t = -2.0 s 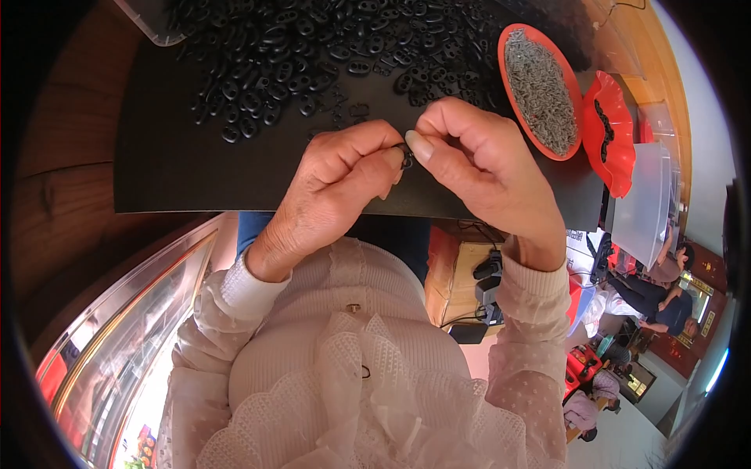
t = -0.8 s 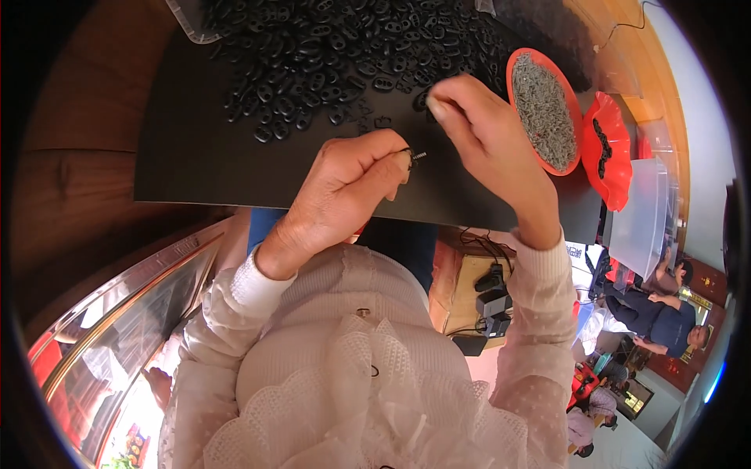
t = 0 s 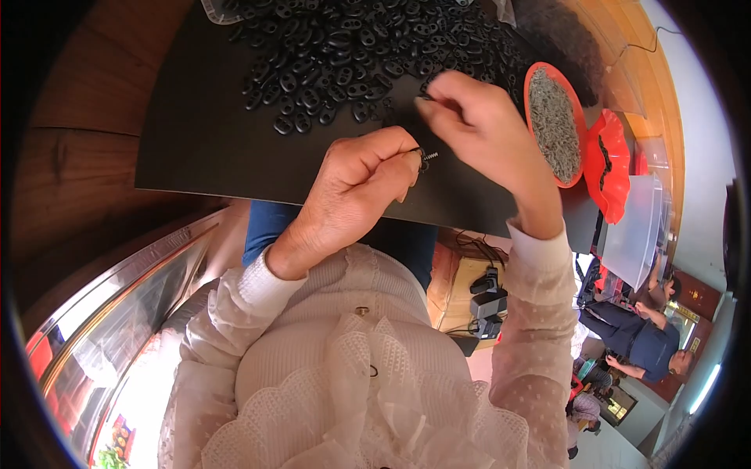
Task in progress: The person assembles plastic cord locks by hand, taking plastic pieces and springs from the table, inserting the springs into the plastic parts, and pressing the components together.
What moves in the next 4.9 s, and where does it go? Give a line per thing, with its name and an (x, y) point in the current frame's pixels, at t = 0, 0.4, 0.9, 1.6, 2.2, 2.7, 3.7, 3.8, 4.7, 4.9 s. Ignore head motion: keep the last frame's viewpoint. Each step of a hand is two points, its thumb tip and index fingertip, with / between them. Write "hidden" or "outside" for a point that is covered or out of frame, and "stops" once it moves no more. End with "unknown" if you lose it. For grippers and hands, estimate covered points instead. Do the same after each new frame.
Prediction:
black cord lock plunger: (420, 159) (422, 165) (423, 167) (428, 165) (426, 145) hidden hidden hidden hidden hidden
black oval cord lock housing: (427, 87) (447, 160) (447, 159) (441, 162) (439, 144) (435, 171) (435, 196) (434, 196) (433, 188) (434, 188)
left hand: (409, 157)/(415, 174) (407, 166)/(407, 182) (413, 167)/(411, 182) (422, 170)/(417, 185) (417, 155)/(423, 175) (423, 149)/(419, 182) (420, 185)/(405, 195) (421, 184)/(405, 194) (417, 179)/(403, 196) (415, 179)/(404, 195)
right hand: (426, 107)/(445, 107) (450, 145)/(451, 166) (448, 147)/(452, 160) (443, 153)/(452, 162) (420, 172)/(447, 144) (426, 187)/(449, 160) (418, 206)/(448, 188) (417, 205)/(448, 188) (415, 222)/(445, 182) (412, 217)/(453, 180)

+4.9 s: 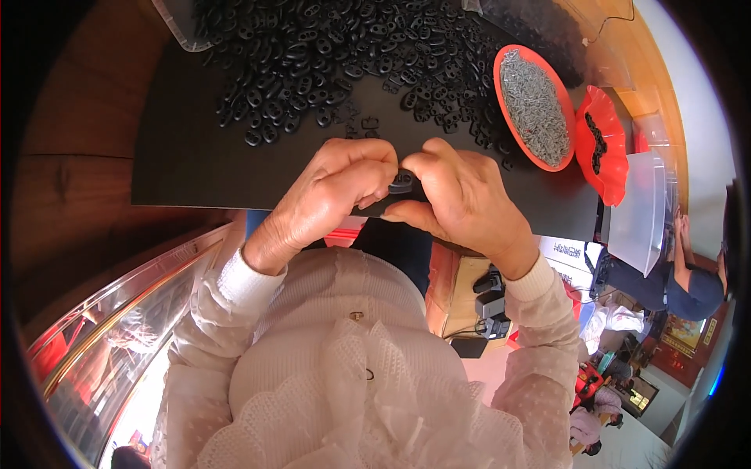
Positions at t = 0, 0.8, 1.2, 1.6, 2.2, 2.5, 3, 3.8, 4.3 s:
black oval cord lock housing: (401, 182) (408, 176) (415, 175) (407, 175) (406, 169) (408, 168) (410, 168) (403, 175) (403, 163)
left hand: (379, 174)/(371, 192) (391, 170)/(385, 189) (393, 168)/(386, 189) (388, 173)/(382, 192) (387, 164)/(385, 184) (390, 164)/(384, 183) (386, 161)/(381, 183) (388, 170)/(383, 188) (389, 160)/(386, 178)
right hand: (385, 214)/(420, 172) (392, 202)/(422, 161) (399, 195)/(427, 161) (401, 193)/(420, 167) (432, 162)/(433, 161) (431, 152)/(430, 165) (397, 181)/(420, 160) (415, 166)/(425, 174) (415, 179)/(416, 181)

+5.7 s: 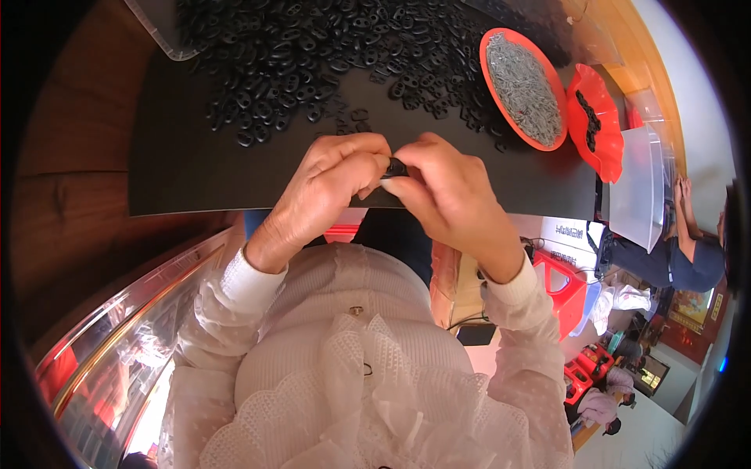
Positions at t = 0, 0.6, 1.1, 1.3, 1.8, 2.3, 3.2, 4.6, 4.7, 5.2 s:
black oval cord lock housing: (395, 168) (390, 156) (618, 116) hidden hidden hidden hidden hidden hidden hidden
black cord lock plunger: hidden hidden hidden hidden hidden hidden hidden (378, 86) (382, 92) (405, 130)
left hand: (370, 163)/(362, 179) (378, 167)/(375, 176) (371, 178)/(374, 184) (370, 176)/(374, 182) (370, 178)/(375, 184) (373, 179)/(379, 184) (384, 180)/(388, 184) (380, 179)/(385, 180) (381, 181)/(386, 180) (385, 154)/(382, 163)
right hand: (387, 182)/(408, 166) (402, 152)/(415, 164) (631, 119)/(616, 126) (617, 111)/(609, 112) (593, 115)/(588, 100) (579, 82)/(576, 72) (416, 70)/(407, 59) (394, 99)/(398, 84) (399, 102)/(399, 90) (415, 137)/(417, 131)

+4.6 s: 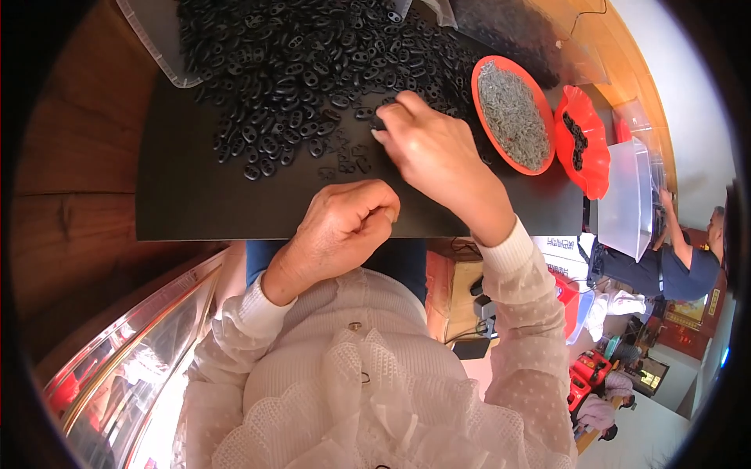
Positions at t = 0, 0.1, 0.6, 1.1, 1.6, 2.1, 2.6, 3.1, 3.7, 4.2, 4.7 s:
black cord lock plunger: (378, 122) (382, 128) (404, 167) hidden hidden hidden hidden hidden (365, 192) stops
left hand: (380, 212)/(385, 213) (381, 214)/(386, 214) (385, 190)/(382, 197) (360, 181)/(364, 206) (335, 142)/(354, 187) (334, 158)/(355, 172) (338, 171)/(349, 172) (362, 188)/(369, 193) (358, 189)/(363, 206) stops
right hand: (392, 134)/(397, 120) (397, 136)/(397, 125) (413, 173)/(415, 168) (388, 209)/(396, 197) (382, 209)/(385, 187) (366, 189)/(364, 161) (362, 184)/(381, 175) (375, 198)/(398, 186) (492, 118)/(490, 110) (513, 116)/(516, 115) (530, 112)/(527, 115)

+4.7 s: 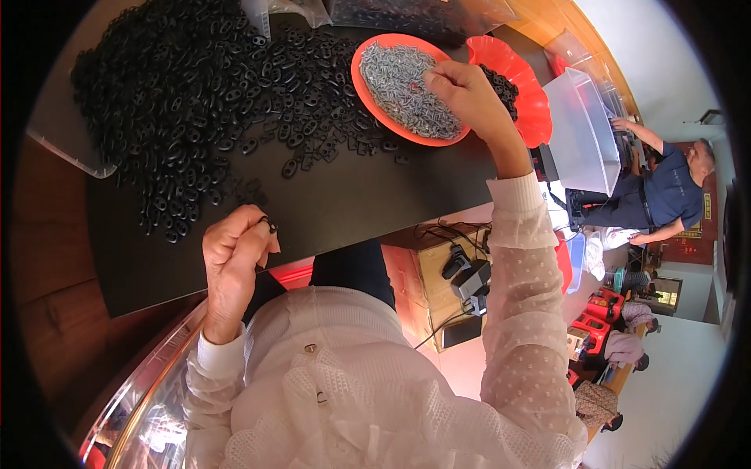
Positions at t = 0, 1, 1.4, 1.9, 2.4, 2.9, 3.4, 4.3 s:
small metal spring: hidden (269, 209) (268, 213) (268, 217) (268, 221) (278, 220) (288, 219) (288, 221)
right hand: (430, 79)/(430, 83) (273, 200)/(281, 203) (269, 210)/(282, 208) (271, 216)/(288, 215) (276, 220)/(275, 214) (292, 224)/(289, 220) (273, 156)/(273, 148) (273, 132)/(272, 128)

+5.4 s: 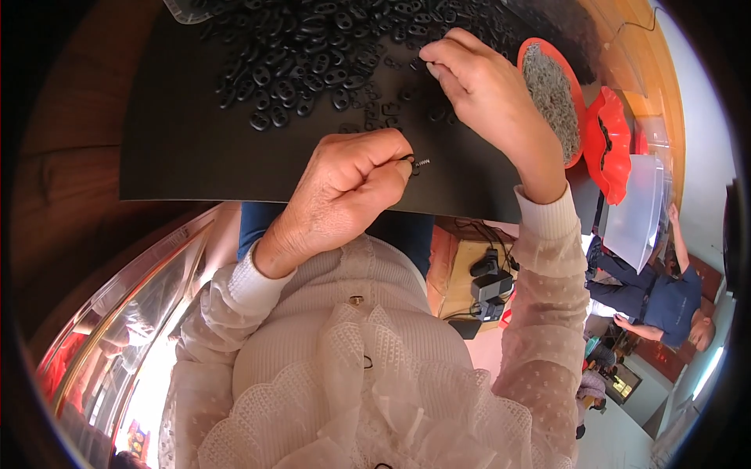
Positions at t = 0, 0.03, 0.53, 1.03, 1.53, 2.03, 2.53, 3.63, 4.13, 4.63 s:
black cord lock plunger: (411, 165) (412, 165) (411, 163) (415, 162) (407, 160) (386, 145) (390, 153) (407, 156) (410, 154) (414, 154)
small metal spring: (422, 163) (424, 162) (422, 160) (425, 158) (418, 156) (395, 137) (402, 147) (418, 154) (419, 153) hidden
black oval cord lock housing: hidden hidden (407, 94) (415, 88) (413, 90) (403, 147) (413, 139) (429, 143) (428, 145) (424, 148)
left hand: (393, 169)/(395, 176) (393, 169)/(395, 175) (398, 166)/(396, 172) (399, 165)/(396, 170) (395, 162)/(394, 169) (369, 142)/(387, 156) (373, 148)/(385, 165) (396, 158)/(395, 175) (398, 155)/(402, 170) (404, 156)/(404, 173)
right hand: (443, 69)/(440, 65) (443, 70)/(441, 66) (443, 71)/(445, 67) (431, 100)/(422, 77) (415, 101)/(417, 87) (409, 163)/(399, 133) (419, 138)/(407, 147) (438, 144)/(421, 143) stops

